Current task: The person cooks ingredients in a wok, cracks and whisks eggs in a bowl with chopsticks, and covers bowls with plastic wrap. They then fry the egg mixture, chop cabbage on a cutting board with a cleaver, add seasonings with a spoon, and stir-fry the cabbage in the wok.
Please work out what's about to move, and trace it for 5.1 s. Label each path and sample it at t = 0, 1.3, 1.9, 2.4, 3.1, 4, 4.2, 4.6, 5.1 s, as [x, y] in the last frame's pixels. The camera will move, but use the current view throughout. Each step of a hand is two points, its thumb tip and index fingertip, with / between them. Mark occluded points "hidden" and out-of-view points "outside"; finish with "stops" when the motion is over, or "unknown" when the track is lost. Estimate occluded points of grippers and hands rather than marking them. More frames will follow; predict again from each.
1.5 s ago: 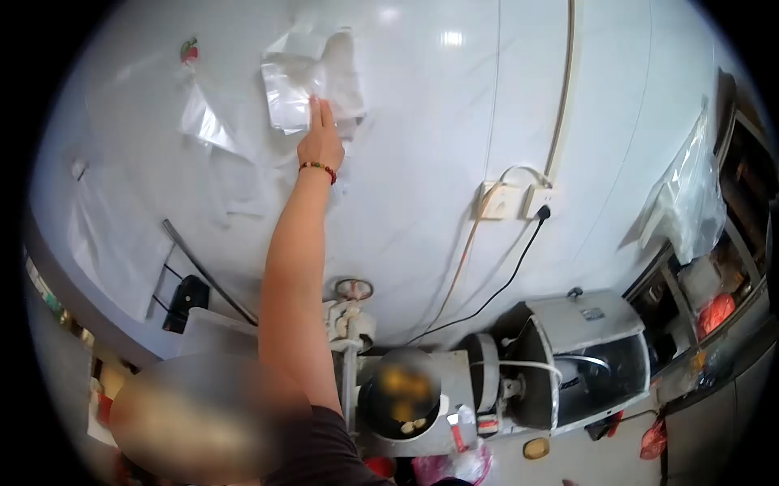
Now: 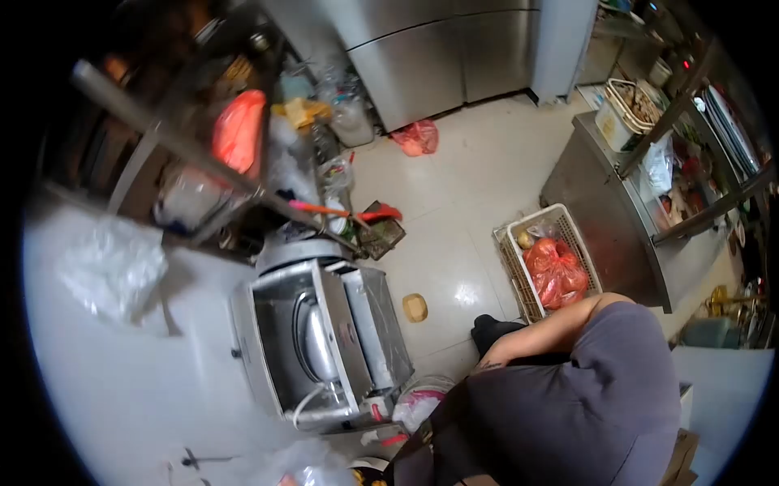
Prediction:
bunch of clear plastic bags: hidden [535, 31] [619, 29] [638, 29] [612, 11] [619, 24] [606, 16] [612, 10] [612, 10]

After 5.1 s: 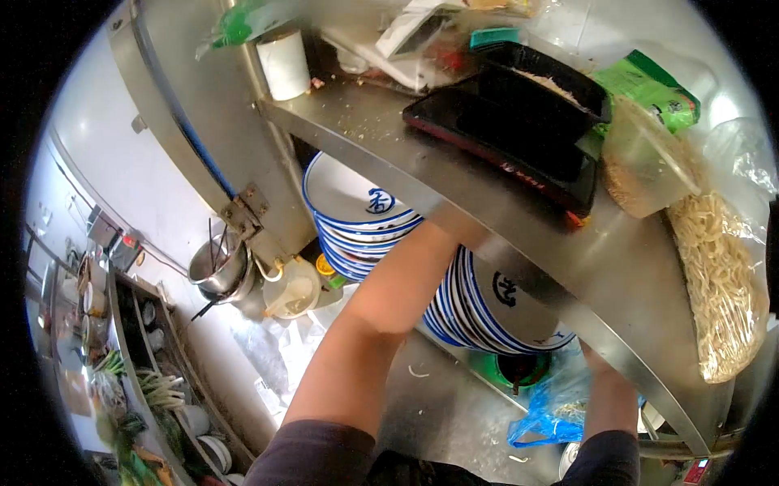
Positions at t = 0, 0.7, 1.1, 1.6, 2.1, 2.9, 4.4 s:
blue-rimmed white bowl: hidden hidden hidden hidden hidden [590, 400] [410, 383]
blue-rimmed white bowl: hidden hidden hidden hidden hidden [595, 469] [454, 485]
left hand: [487, 213]/[479, 197] [499, 221]/[496, 201] [499, 223]/[500, 202] [493, 239]/[501, 216] [520, 304]/[541, 277] [510, 288]/[510, 249] [420, 473]/[447, 445]
right hand: [614, 319]/[609, 305] [614, 344]/[612, 329] [597, 301]/[595, 287] [592, 309]/[592, 295] [598, 311]/[600, 297] [568, 470]/[574, 450] outside

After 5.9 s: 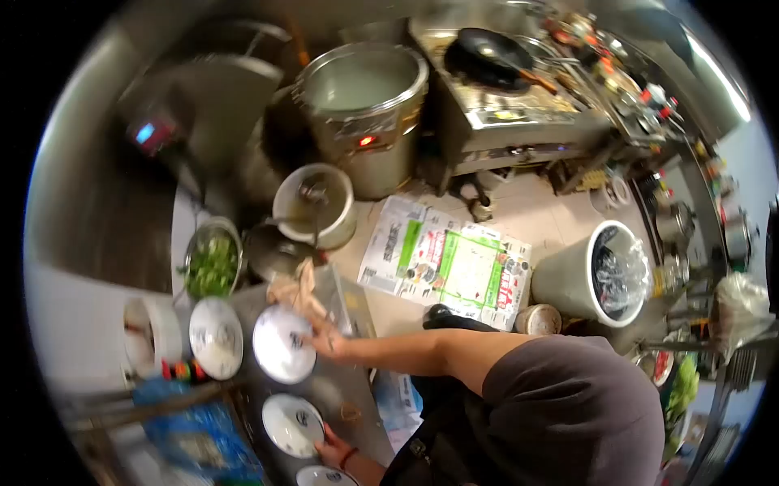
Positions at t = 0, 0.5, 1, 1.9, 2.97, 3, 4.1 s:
steel ladle with wooden handle: [517, 68] [539, 56] [643, 40] [719, 141] [716, 114] [715, 111] [645, 57]
left hand: [316, 430]/[315, 430] [439, 253]/[433, 255] [603, 100]/[601, 99] [630, 61]/[630, 63] [711, 135]/[709, 134] [708, 135]/[706, 134] [640, 96]/[635, 95]
right hand: [301, 333]/[305, 306] [535, 79]/[526, 80] [639, 72]/[629, 69] [714, 164]/[712, 165] [718, 138]/[715, 135] [715, 132]/[712, 128] [649, 63]/[648, 64]

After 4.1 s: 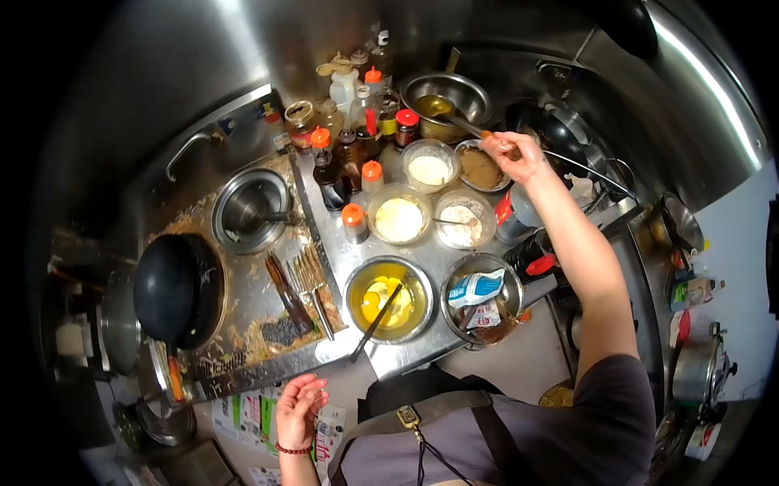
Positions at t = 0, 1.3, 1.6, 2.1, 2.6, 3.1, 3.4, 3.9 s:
steel ladle with wooden handle: [469, 126] [195, 228] [187, 314] [167, 282] [190, 301] [196, 310] stops
left hand: [311, 392]/[310, 379] [250, 437]/[250, 426] [220, 449]/[218, 441] [231, 445]/[227, 437] [277, 425]/[274, 415] [376, 415]/[375, 408] [401, 377]/[395, 368] [388, 399]/[388, 389]
right hand: [497, 133]/[493, 135] [301, 314]/[278, 305] [201, 360]/[200, 344] [204, 334]/[189, 312] [216, 334]/[204, 320] [351, 455]/[326, 456] [365, 372]/[330, 363] [396, 340]/[385, 338]

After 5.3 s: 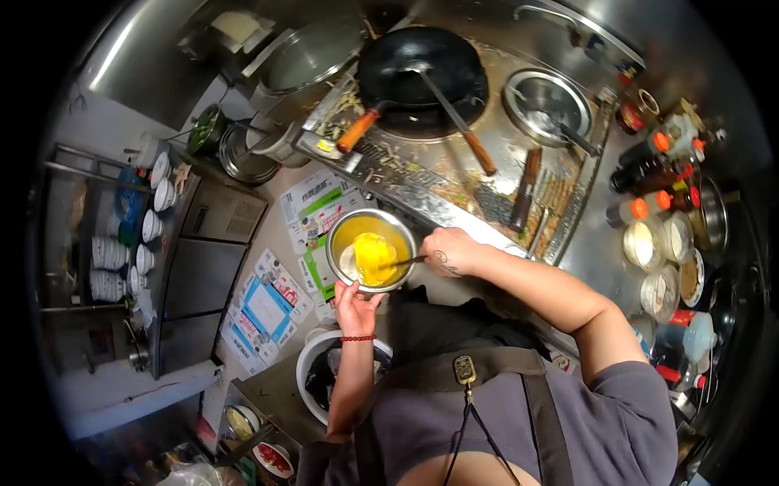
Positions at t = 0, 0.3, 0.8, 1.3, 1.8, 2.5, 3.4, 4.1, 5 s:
steel egg mixing bowl: [371, 250] [291, 224] [262, 193] [263, 167] [263, 127] [378, 44] [462, 36] [576, 206] hidden
dark chopsticks: [404, 261] [323, 223] [302, 192] [284, 165] [255, 132] hidden hidden [563, 222] hidden
left hand: [354, 283]/[348, 275] [288, 252]/[284, 250] [256, 215]/[257, 212] [251, 186]/[254, 184] [254, 145]/[254, 142] [362, 52]/[360, 43] [443, 44]/[444, 43] [499, 308]/[528, 296] [210, 266]/[207, 262]
right hand: [437, 252]/[438, 251] [343, 222]/[343, 224] [294, 192]/[297, 192] [298, 173]/[300, 173] [272, 152]/[277, 153] [471, 164]/[477, 166] [457, 167]/[465, 139] [500, 222]/[503, 219] [445, 153]/[454, 145]

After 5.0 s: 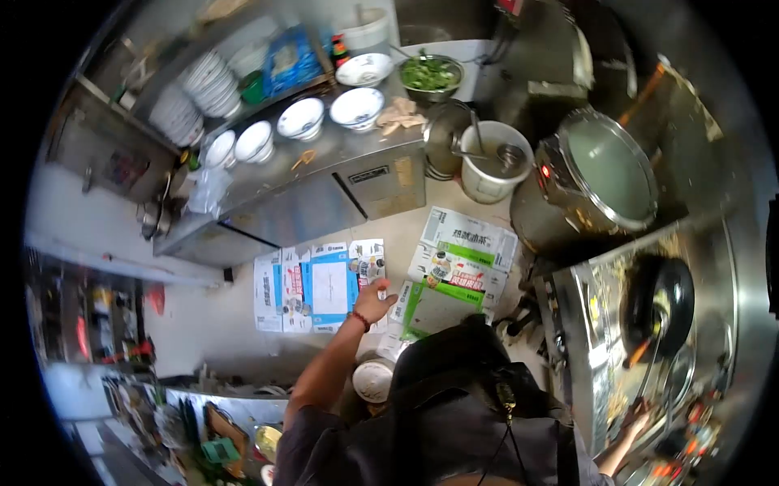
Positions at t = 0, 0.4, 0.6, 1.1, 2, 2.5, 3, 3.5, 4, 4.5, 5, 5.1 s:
clear plastic bag: hidden hidden hidden [187, 189] [195, 144] [243, 131] [239, 137] [239, 139] [217, 136] [210, 136] stops
left hand: [392, 297]/[389, 284] [301, 225]/[294, 232] [270, 218]/[262, 224] [202, 182]/[197, 181] [206, 157]/[208, 157] [243, 127]/[249, 123] [234, 160]/[243, 154] [240, 167]/[242, 167] [209, 188]/[206, 184] [185, 179]/[192, 176] [190, 167]/[196, 168] [185, 168]/[187, 167]
right hand: [644, 402]/[646, 395] [595, 194]/[597, 187] [431, 126]/[431, 116] [236, 182]/[230, 179] [215, 166]/[220, 162] [270, 137]/[276, 132] [252, 166]/[262, 154] [265, 158]/[271, 145] [235, 147]/[233, 137] [185, 166]/[187, 161] [194, 170]/[197, 167] [196, 157]/[199, 155]

